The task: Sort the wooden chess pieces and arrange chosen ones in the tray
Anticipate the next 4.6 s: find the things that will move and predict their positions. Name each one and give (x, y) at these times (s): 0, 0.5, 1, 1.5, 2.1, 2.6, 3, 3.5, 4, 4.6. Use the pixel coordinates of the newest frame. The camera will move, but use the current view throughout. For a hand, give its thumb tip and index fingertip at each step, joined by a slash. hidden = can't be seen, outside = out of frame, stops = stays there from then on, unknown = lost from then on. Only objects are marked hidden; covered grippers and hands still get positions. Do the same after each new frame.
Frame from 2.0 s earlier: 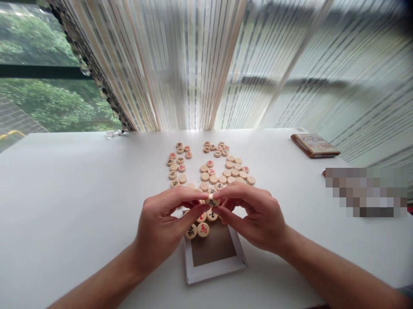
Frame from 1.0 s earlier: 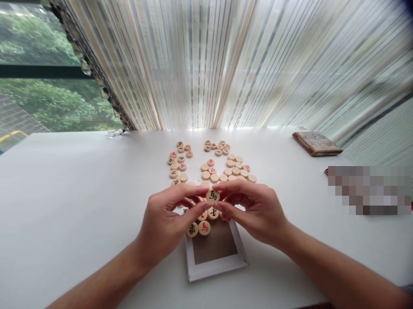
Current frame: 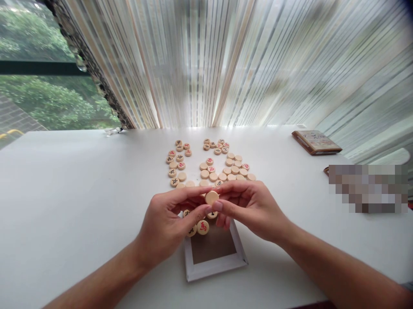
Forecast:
round wooden chess piece with black horse character: (212, 198) (219, 205) (216, 204) (216, 206) (216, 208) (216, 208) (214, 204) (218, 212) (220, 231) (215, 231)
left hand: (211, 209)/(216, 189) (211, 213)/(224, 200) (212, 212)/(219, 197) (213, 215)/(222, 201) (211, 216)/(214, 204) (209, 211)/(213, 204) (206, 208)/(211, 209) (207, 213)/(215, 216) (193, 195)/(204, 195) (194, 196)/(206, 196)
right hand: (212, 218)/(211, 199) (209, 221)/(220, 209) (213, 207)/(218, 207) (211, 223)/(217, 212) (214, 224)/(214, 216) (217, 216)/(210, 205) (211, 220)/(212, 203) (219, 223)/(216, 214) (224, 236)/(224, 235) (220, 233)/(231, 241)

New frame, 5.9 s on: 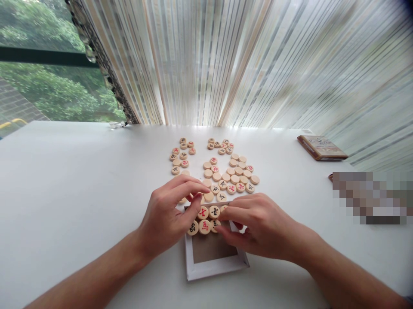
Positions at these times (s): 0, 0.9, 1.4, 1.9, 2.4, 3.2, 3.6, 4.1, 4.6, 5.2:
round wooden chess piece with black horse character: (211, 141) (211, 141) (211, 141) (211, 141) (211, 141) (211, 141) (211, 141) (211, 141) (219, 125) (207, 187)
left hand: (198, 196)/(210, 195) (186, 179)/(191, 176) (182, 174)/(186, 171) (182, 177)/(188, 175) (184, 181)/(190, 181) (182, 176)/(187, 176) (180, 175)/(186, 176) (178, 174)/(185, 175) (178, 175)/(184, 175) (204, 191)/(204, 186)
right hand: (221, 224)/(226, 230) (234, 174)/(240, 189) (234, 174)/(239, 188) (232, 175)/(239, 191) (229, 181)/(236, 189) (233, 161)/(233, 172) (221, 139)/(219, 140) (208, 137)/(210, 133) (214, 126)/(216, 124) (207, 198)/(206, 185)

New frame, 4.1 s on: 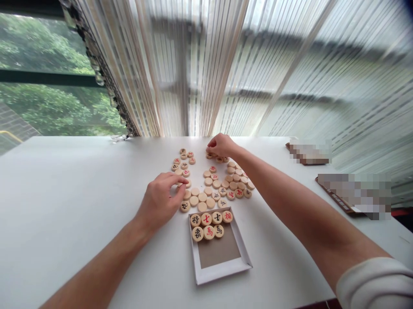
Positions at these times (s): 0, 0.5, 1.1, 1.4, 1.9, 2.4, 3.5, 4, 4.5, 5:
round wooden chess piece with black horse character: (209, 150) (216, 136) (211, 195) (216, 202) (219, 203) (222, 205) (220, 200) (221, 202) (224, 206) (224, 209)
left hand: (183, 184)/(188, 184) (183, 184)/(188, 184) (209, 198)/(208, 194) (215, 204)/(217, 203) (217, 205)/(221, 198) (222, 207)/(226, 201) (223, 204)/(220, 191) (224, 207)/(224, 193) (218, 213)/(226, 198) (222, 216)/(231, 206)
right hand: (206, 147)/(208, 143) (212, 137)/(214, 135) (212, 204)/(210, 193) (218, 208)/(216, 201) (220, 207)/(218, 198) (220, 211)/(224, 204) (225, 200)/(219, 190) (223, 209)/(216, 193) (221, 224)/(223, 205) (222, 215)/(227, 211)

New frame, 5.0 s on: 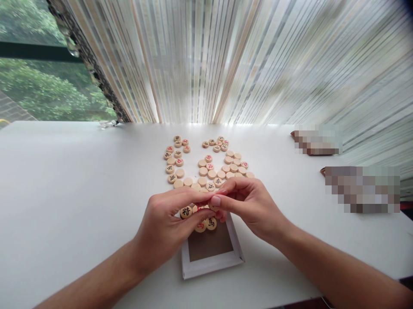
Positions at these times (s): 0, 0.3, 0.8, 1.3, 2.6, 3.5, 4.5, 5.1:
round wooden chess piece with black horse character: (214, 203) (212, 200) (213, 199) (218, 201) (215, 201) (212, 199) (210, 194) (210, 194)
left hand: (212, 210)/(223, 199) (210, 206)/(217, 193) (207, 205)/(217, 191) (209, 210)/(220, 196) (210, 211)/(218, 196) (210, 209)/(213, 192) (209, 204)/(212, 186) (205, 203)/(210, 185)
right hand: (211, 210)/(218, 204) (214, 199)/(213, 200) (210, 220)/(213, 197) (209, 218)/(215, 207) (211, 217)/(212, 205) (211, 210)/(215, 198) (209, 214)/(212, 191) (209, 212)/(212, 190)

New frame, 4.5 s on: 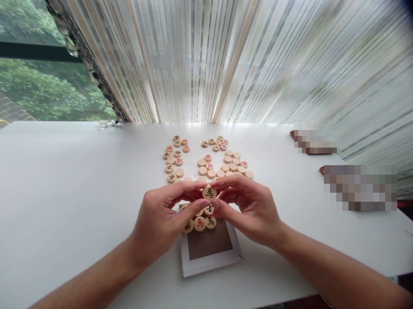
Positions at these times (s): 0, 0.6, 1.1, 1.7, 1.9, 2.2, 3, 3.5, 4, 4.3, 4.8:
round wooden chess piece with black horse character: (209, 193) (209, 192) (204, 190) (207, 194) (208, 193) (208, 192) (208, 194) (210, 198) (212, 204) (213, 203) (217, 204)
left hand: (209, 203)/(211, 185) (205, 202)/(210, 184) (201, 196)/(203, 182) (204, 200)/(205, 191) (203, 200)/(205, 188) (203, 199)/(205, 187) (203, 199)/(207, 188) (209, 208)/(212, 189) (213, 214)/(219, 205) (212, 213)/(217, 195) (211, 212)/(219, 196)
right hand: (208, 213)/(211, 189) (208, 210)/(211, 189) (206, 199)/(207, 186) (211, 201)/(210, 190) (211, 202)/(208, 188) (211, 202)/(208, 187) (210, 201)/(206, 191) (212, 199)/(212, 211) (208, 204)/(216, 217) (216, 200)/(214, 215) (204, 223)/(212, 210)

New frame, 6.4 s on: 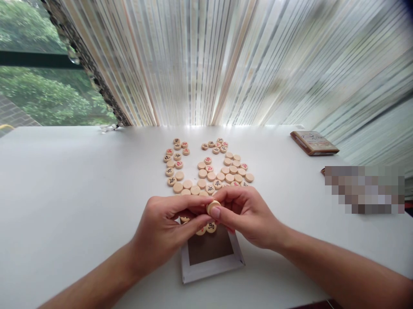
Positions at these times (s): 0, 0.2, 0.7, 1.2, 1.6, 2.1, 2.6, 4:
round wooden chess piece with black horse character: (214, 209) (214, 208) (209, 206) (214, 218) (218, 220) (215, 229) (219, 228) (221, 225)
left hand: (211, 218)/(222, 204) (211, 219)/(217, 204) (205, 208)/(208, 204) (201, 215)/(211, 219) (206, 217)/(216, 221) (191, 199)/(204, 198) stops
right hand: (206, 225)/(209, 217) (206, 223)/(206, 215) (213, 212)/(199, 203) (212, 226)/(207, 218) (220, 228)/(215, 225) (217, 234)/(211, 233) (214, 231)/(210, 232) (216, 230)/(215, 229)

